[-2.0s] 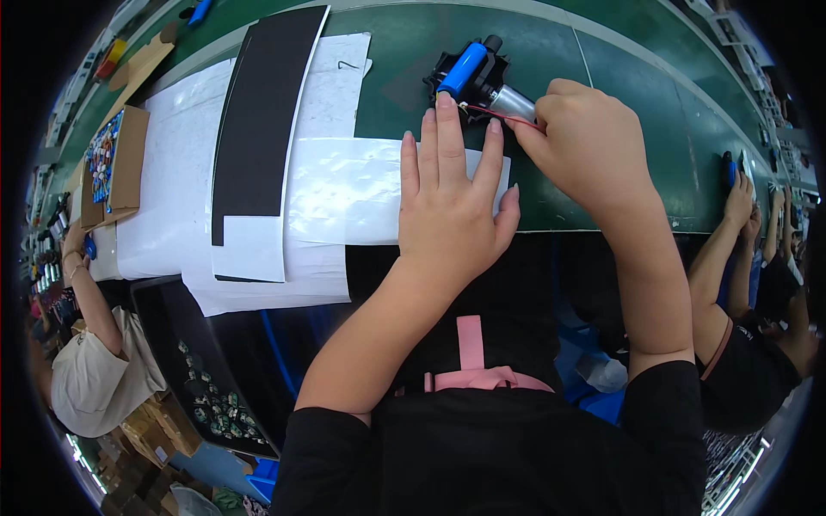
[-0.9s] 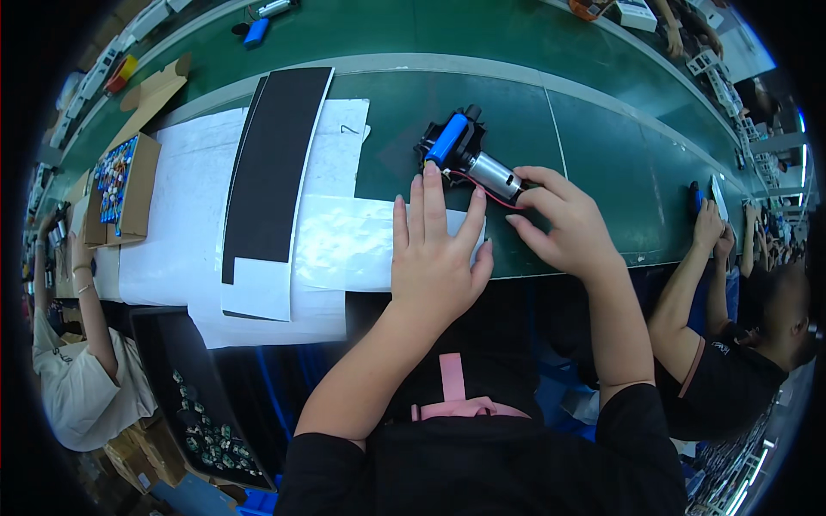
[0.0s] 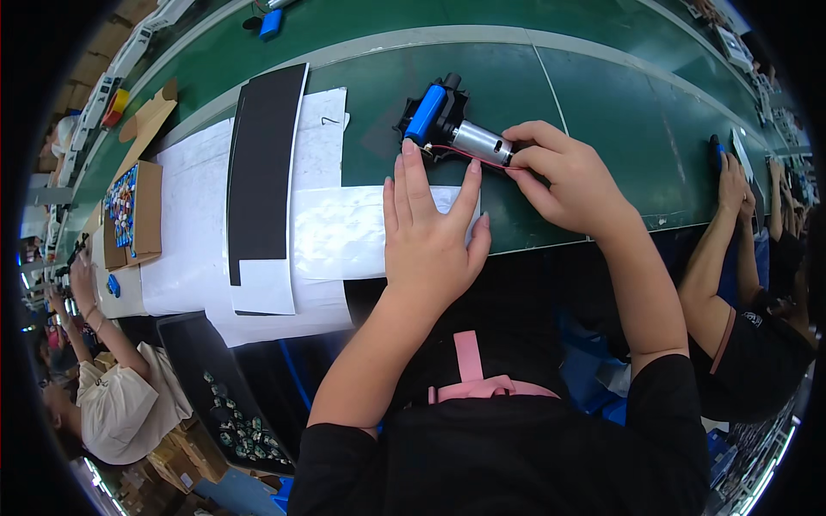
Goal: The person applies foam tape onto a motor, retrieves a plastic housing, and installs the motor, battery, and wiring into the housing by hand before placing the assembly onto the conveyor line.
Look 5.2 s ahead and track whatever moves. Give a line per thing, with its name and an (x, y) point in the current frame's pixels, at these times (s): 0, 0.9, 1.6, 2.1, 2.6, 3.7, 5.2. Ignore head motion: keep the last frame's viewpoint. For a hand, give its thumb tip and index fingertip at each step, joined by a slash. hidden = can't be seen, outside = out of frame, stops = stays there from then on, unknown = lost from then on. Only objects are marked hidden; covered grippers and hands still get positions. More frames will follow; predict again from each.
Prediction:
left hand: (478, 219)/(478, 167) (475, 217)/(483, 169) (476, 215)/(492, 174) (473, 213)/(493, 170) (477, 214)/(476, 162) (471, 218)/(464, 158) (467, 212)/(458, 157)
right hand: (520, 173)/(522, 169) (517, 168)/(520, 166) (519, 169)/(516, 162) (517, 165)/(516, 161) (513, 176)/(517, 165) (494, 173)/(504, 176) (513, 171)/(514, 164)

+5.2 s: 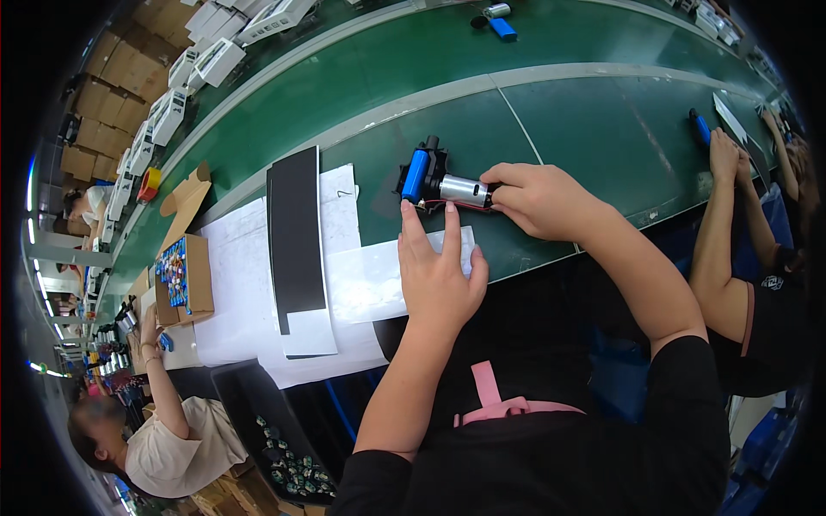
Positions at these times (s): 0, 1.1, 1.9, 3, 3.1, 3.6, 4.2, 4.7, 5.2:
left hand: (472, 250)/(452, 205) (475, 250)/(458, 205) (477, 251)/(458, 206) (478, 253)/(462, 208) (478, 253)/(464, 208) (475, 253)/(466, 210) (476, 251)/(474, 213) (476, 253)/(479, 215) (472, 257)/(480, 218)
right hand: (502, 207)/(502, 201) (486, 200)/(489, 179) (469, 198)/(484, 185) (491, 206)/(481, 182) (486, 204)/(477, 180) (481, 205)/(484, 191) (495, 206)/(478, 182) (506, 214)/(498, 202) (502, 211)/(496, 206)

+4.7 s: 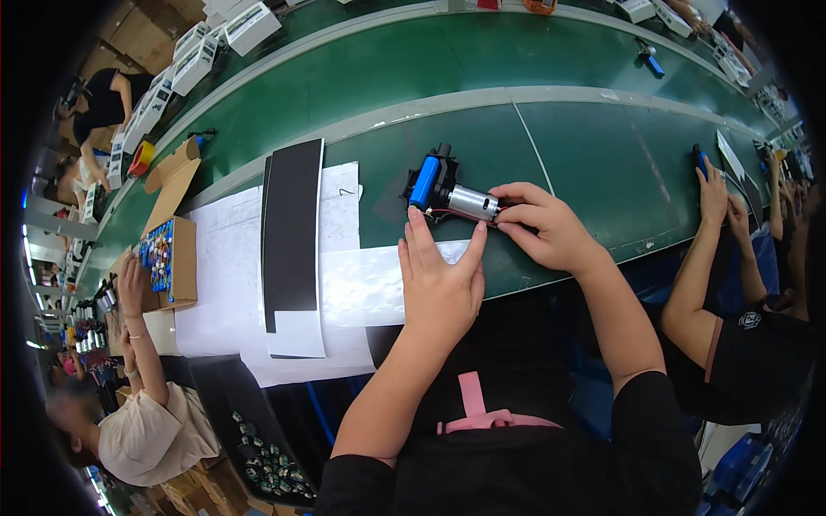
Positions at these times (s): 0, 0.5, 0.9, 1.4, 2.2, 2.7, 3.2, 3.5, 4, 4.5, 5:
black housing assembly with motor and blue battery: (447, 190) (439, 193) (444, 192) (452, 185) (514, 48) (580, 51) stops
left hand: (473, 265)/(480, 227) (468, 269)/(481, 231) (463, 265)/(446, 214) (397, 240)/(381, 205) (498, 299)/(477, 232) (431, 332)/(409, 326) outside outside (372, 510)/(346, 513) outside (373, 261)/(305, 239)
right hand: (507, 229)/(500, 217) (503, 226)/(498, 221) (512, 223)/(505, 193) (473, 217)/(474, 181) (499, 61)/(531, 56) (366, 229)/(376, 222) (315, 192)/(334, 184) (315, 206)/(332, 194) (336, 270)/(346, 256) (321, 293)/(331, 283) (394, 154)/(384, 178)

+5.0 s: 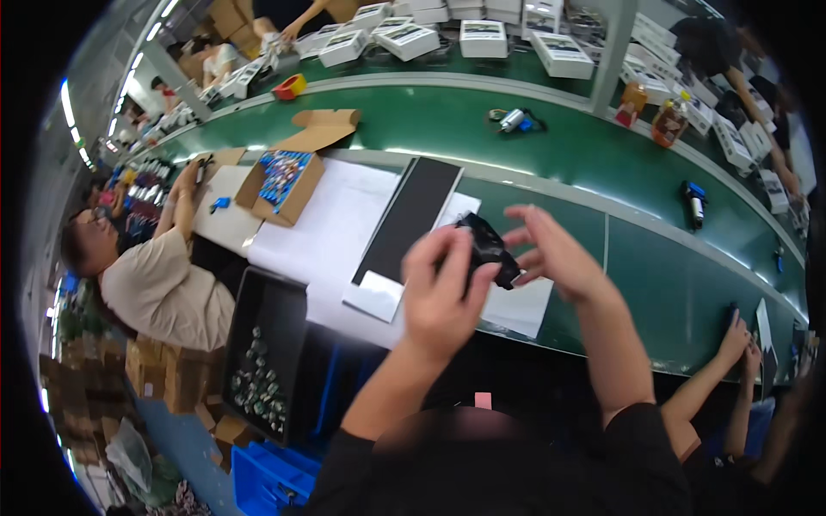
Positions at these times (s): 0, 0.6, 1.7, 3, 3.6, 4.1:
black plastic housing shell: (488, 250) (548, 273) stops
silver motor with wired battery and board: (511, 120) (511, 120) (568, 51) (533, 218) stops
small black foam tape piece: hidden hidden hidden (373, 271) (376, 261) (378, 254)
left hand: (486, 264)/(464, 228) (508, 306)/(507, 278) (576, 178)/(535, 132) (377, 289)/(358, 268) (372, 295)/(363, 279) (377, 293)/(368, 284)
right hand: (525, 211)/(506, 221) (579, 194)/(587, 183) (585, 54)/(568, 48) (398, 268)/(395, 260) (374, 286)/(375, 275) (380, 248)/(386, 247)

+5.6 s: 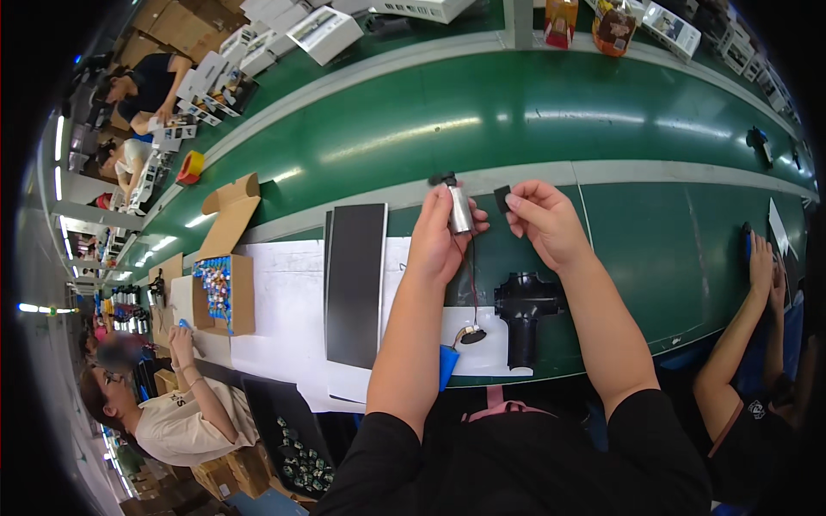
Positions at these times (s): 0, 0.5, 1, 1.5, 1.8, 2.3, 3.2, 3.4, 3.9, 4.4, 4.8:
silver motor with wired battery and board: (458, 209) (481, 215) (483, 218) (487, 215) (477, 229) (462, 236) (460, 351) (477, 286) (534, 326) (522, 344) (520, 333)
small black foam tape piece: (503, 199) (495, 212) (494, 218) (496, 222) (480, 232) hidden hidden (499, 322) (539, 327) hidden hidden
left hand: (439, 187)/(459, 186) (458, 195)/(480, 184) (459, 197)/(479, 186) (483, 213)/(484, 188) (486, 241)/(487, 206) (472, 239)/(467, 215) (467, 346)/(429, 288) (460, 346)/(474, 344) (513, 427)/(527, 422) (525, 449)/(539, 426) (521, 435)/(527, 420)
right hand: (511, 199)/(510, 192) (499, 208)/(501, 208) (497, 212)/(500, 213) (495, 222)/(510, 213) (487, 221)/(488, 234) (488, 214)/(483, 215) (504, 296)/(488, 278) (529, 278)/(511, 263) (542, 313)/(546, 297) (534, 337)/(521, 316) (526, 319)/(530, 291)

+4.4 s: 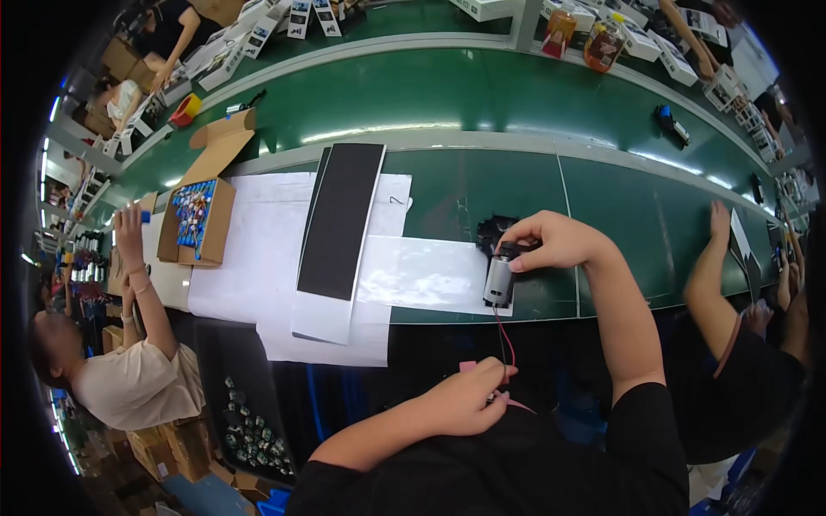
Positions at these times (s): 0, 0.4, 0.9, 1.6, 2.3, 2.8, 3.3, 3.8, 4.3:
black plastic housing shell: (496, 243) (496, 243) (496, 243) (492, 244) (511, 242) (507, 235) (511, 229) (506, 219) (507, 213)
silver motor with wired battery and board: (499, 279) (497, 269) (501, 259) (490, 269) (485, 269) (480, 267) (484, 255) (482, 254) (483, 246)
small black foam tape piece: hidden hidden hidden hidden (492, 272) (483, 269) (494, 257) (488, 255) (493, 246)
left hand: (503, 400)/(515, 375) (498, 382)/(503, 367) (496, 295)/(469, 249) (493, 276)/(468, 255) (486, 272)/(470, 240) (474, 267)/(460, 244) (491, 260)/(472, 234) (481, 257)/(464, 231) (493, 263)/(477, 221)
right hand: (513, 269)/(499, 253) (504, 255)/(506, 234) (507, 250)/(506, 226) (503, 251)/(508, 229) (494, 315)/(508, 285) (492, 307)/(505, 286) (494, 296)/(504, 271) (493, 288)/(509, 267) (494, 272)/(499, 248)

